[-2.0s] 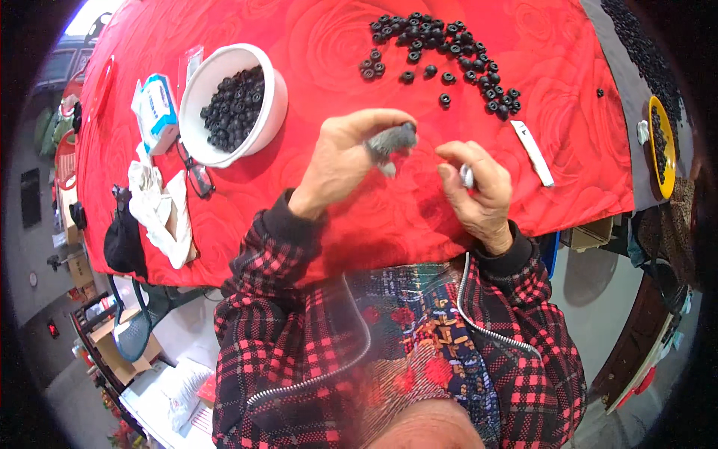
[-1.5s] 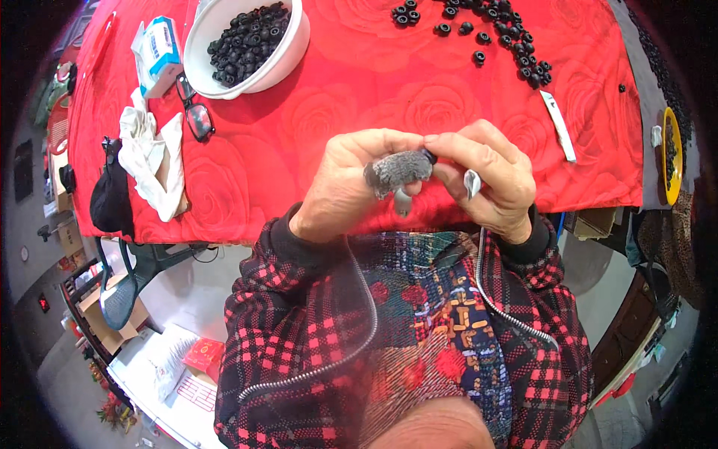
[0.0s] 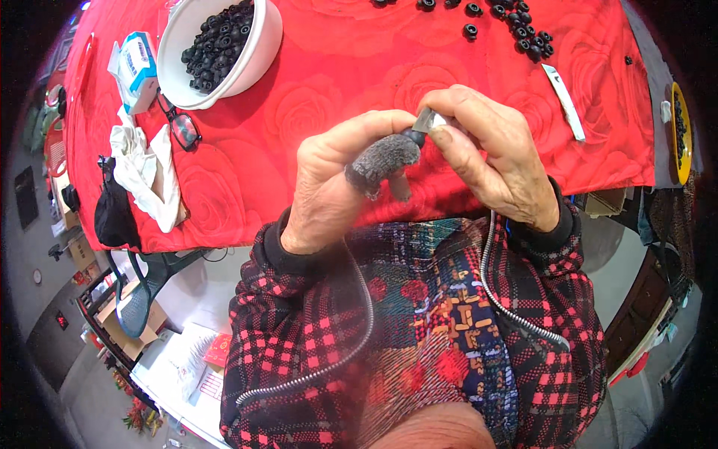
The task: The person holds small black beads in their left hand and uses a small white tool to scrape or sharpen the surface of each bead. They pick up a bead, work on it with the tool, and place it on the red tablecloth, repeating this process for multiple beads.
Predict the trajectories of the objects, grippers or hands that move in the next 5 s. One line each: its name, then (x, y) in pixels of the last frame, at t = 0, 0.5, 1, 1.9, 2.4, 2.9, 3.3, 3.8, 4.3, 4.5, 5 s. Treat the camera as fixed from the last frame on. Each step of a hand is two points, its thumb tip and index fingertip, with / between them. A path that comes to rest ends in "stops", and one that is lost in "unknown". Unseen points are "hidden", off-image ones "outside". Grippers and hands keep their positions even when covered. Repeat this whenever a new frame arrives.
small blade with white handle: (431, 120) (431, 124) (431, 121) (445, 169) (441, 120) (426, 111) (427, 107) (463, 108) (463, 172) (466, 184) (463, 132)
small black bead: (414, 137) (417, 139) (417, 134) (410, 133) (408, 131) (407, 126) (408, 121) (395, 106) (417, 167) (417, 153) (416, 138)
left hand: (397, 149)/(414, 122) (398, 146)/(411, 124) (395, 139)/(413, 121) (375, 131)/(411, 125) (388, 143)/(406, 115) (388, 134)/(406, 114) (388, 128)/(406, 109) (386, 121)/(389, 95) (395, 157)/(417, 159) (389, 146)/(422, 137) (392, 142)/(415, 125)
right hand: (440, 132)/(431, 114) (441, 138)/(435, 116) (437, 132)/(432, 113) (424, 153)/(413, 113) (445, 132)/(433, 105) (434, 122)/(424, 103) (434, 119)/(426, 99) (427, 131)/(429, 102) (425, 182)/(416, 152) (439, 170)/(418, 137) (451, 151)/(443, 116)

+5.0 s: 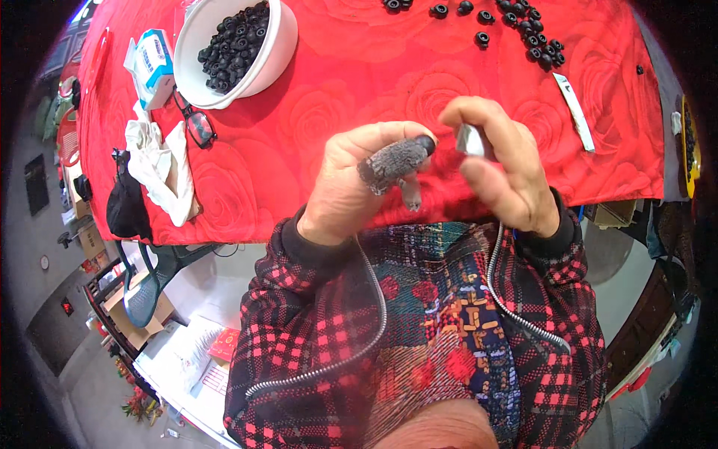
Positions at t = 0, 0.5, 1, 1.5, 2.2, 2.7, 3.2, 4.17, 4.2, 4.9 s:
small blade with white handle: (471, 140) (438, 124) (439, 129) (445, 120) (486, 132) (506, 95) (493, 98) (480, 183) (481, 189) (453, 130)
small black bead: (425, 145) (424, 140) (426, 145) (414, 130) (255, 75) hidden hidden hidden hidden hidden
small black bead: (393, 4) (393, 4) (393, 4) (393, 4) (393, 4) (393, 4) (394, 4) (430, 164) (429, 169) (429, 149)
left hand: (402, 148)/(425, 132) (400, 139)/(423, 126) (393, 141)/(424, 129) (386, 128)/(412, 117) (252, 91)/(252, 73) (237, 53)/(229, 29) (398, 11)/outside (411, 166)/(432, 167) (412, 162)/(434, 163) (413, 158)/(430, 137)
right hand: (459, 159)/(452, 124) (445, 132)/(434, 117) (444, 137)/(437, 126) (439, 136)/(430, 104) (455, 117)/(463, 106) (483, 87)/(485, 79) (475, 90)/(479, 83) (431, 178)/(427, 147) (431, 178)/(428, 149) (457, 145)/(449, 118)

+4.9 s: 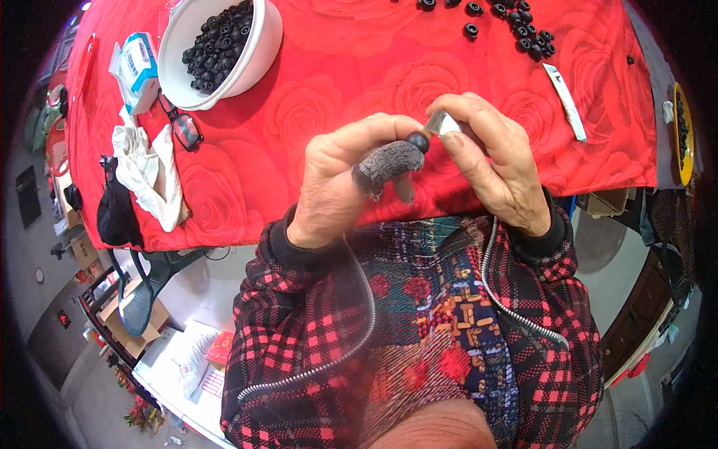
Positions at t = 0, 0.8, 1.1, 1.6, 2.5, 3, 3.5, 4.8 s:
small blade with white handle: (443, 123) (437, 125) (436, 126) (433, 127) (438, 129) (445, 138) (423, 116) (419, 105)
small black bead: (418, 143) (420, 140) (420, 140) (417, 139) (408, 122) (396, 126) (404, 131) (402, 123)
left hand: (402, 153)/(420, 131) (402, 145)/(419, 125) (397, 143)/(416, 124) (397, 143)/(415, 126) (379, 121)/(407, 110) (379, 135)/(401, 113) (382, 134)/(403, 115) (379, 128)/(401, 109)
right hand: (447, 138)/(439, 111) (443, 137)/(435, 114) (443, 140)/(434, 117) (439, 141)/(432, 115) (429, 145)/(424, 104) (440, 157)/(432, 111) (432, 125)/(423, 102) (429, 113)/(419, 96)

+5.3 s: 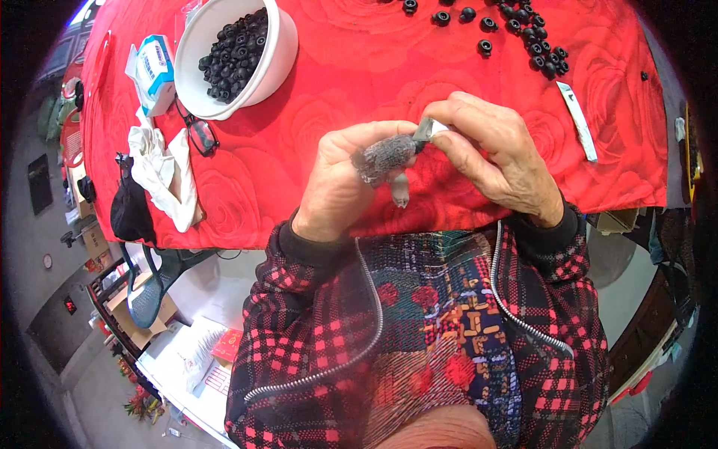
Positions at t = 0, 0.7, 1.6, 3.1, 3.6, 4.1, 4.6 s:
small blade with white handle: (431, 129) (426, 156) (470, 136) (436, 128) (433, 124) stops
small black bead: (442, 18) (442, 18) (442, 18) (409, 143) (411, 140) (412, 136) (412, 135)
left hand: (393, 146)/(414, 131) (391, 145)/(413, 139) (194, 71)/(186, 55) (396, 156)/(414, 128) (397, 151)/(413, 121) (398, 147)/(413, 120) (398, 139)/(412, 116)
right hand: (440, 142)/(433, 122) (430, 165)/(415, 126) (462, 127)/(472, 118) (441, 142)/(438, 119) (442, 138)/(435, 117) (443, 137)/(438, 117) (439, 132)/(434, 114)

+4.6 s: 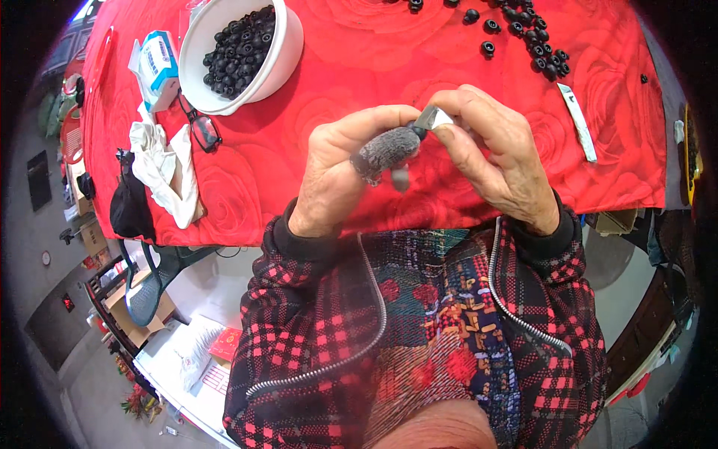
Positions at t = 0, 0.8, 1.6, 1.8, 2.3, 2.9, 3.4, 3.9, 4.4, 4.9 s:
small blade with white handle: (435, 118) (438, 117) (435, 115) (434, 115) (430, 139) (443, 165) (448, 129) (437, 132) stops
small black bead: (417, 131) (419, 130) (418, 126) (416, 125) (406, 120) (417, 145) (410, 152) (418, 149) (420, 142) (421, 141)
left hand: (403, 135)/(417, 113) (401, 135)/(419, 120) (402, 131)/(418, 115) (396, 130)/(416, 114) (384, 117)/(401, 106) (394, 142)/(423, 135) (392, 158)/(414, 134) (393, 152)/(418, 133) (398, 148)/(418, 127) (398, 140)/(422, 127)
right hand: (443, 130)/(438, 111) (444, 131)/(438, 111) (444, 126)/(434, 107) (443, 127)/(434, 107) (439, 152)/(429, 137) (433, 161)/(423, 129) (453, 144)/(444, 113) (448, 143)/(439, 118) stops

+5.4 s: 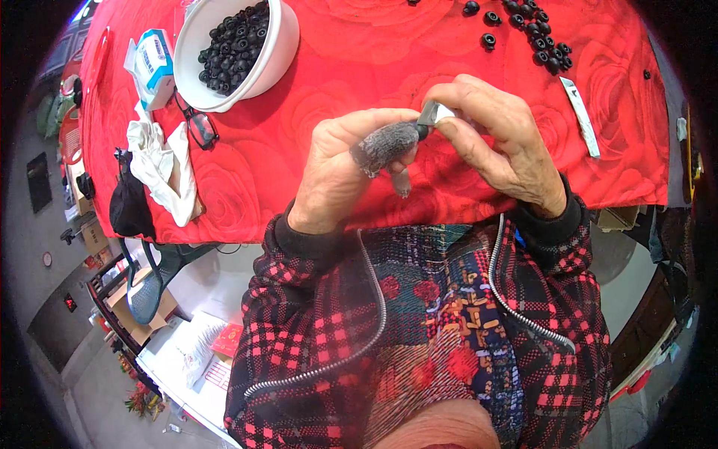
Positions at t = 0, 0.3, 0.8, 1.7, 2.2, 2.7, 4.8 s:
small blade with white handle: (436, 113) (435, 114) (458, 111) (471, 178) (479, 132) (440, 117) (478, 39)
small black bead: (420, 129) (419, 129) (407, 114) (424, 158) (418, 131) (420, 133) hidden
left hand: (395, 132)/(417, 116) (394, 129)/(418, 116) (399, 129)/(401, 98) (401, 156)/(429, 148) (395, 142)/(422, 118) (400, 141)/(418, 118) (191, 65)/(171, 48)
right hand: (447, 126)/(436, 104) (447, 126)/(437, 105) (434, 129)/(431, 106) (433, 171)/(420, 144) (461, 150)/(457, 108) (448, 131)/(441, 104) (481, 43)/(491, 39)

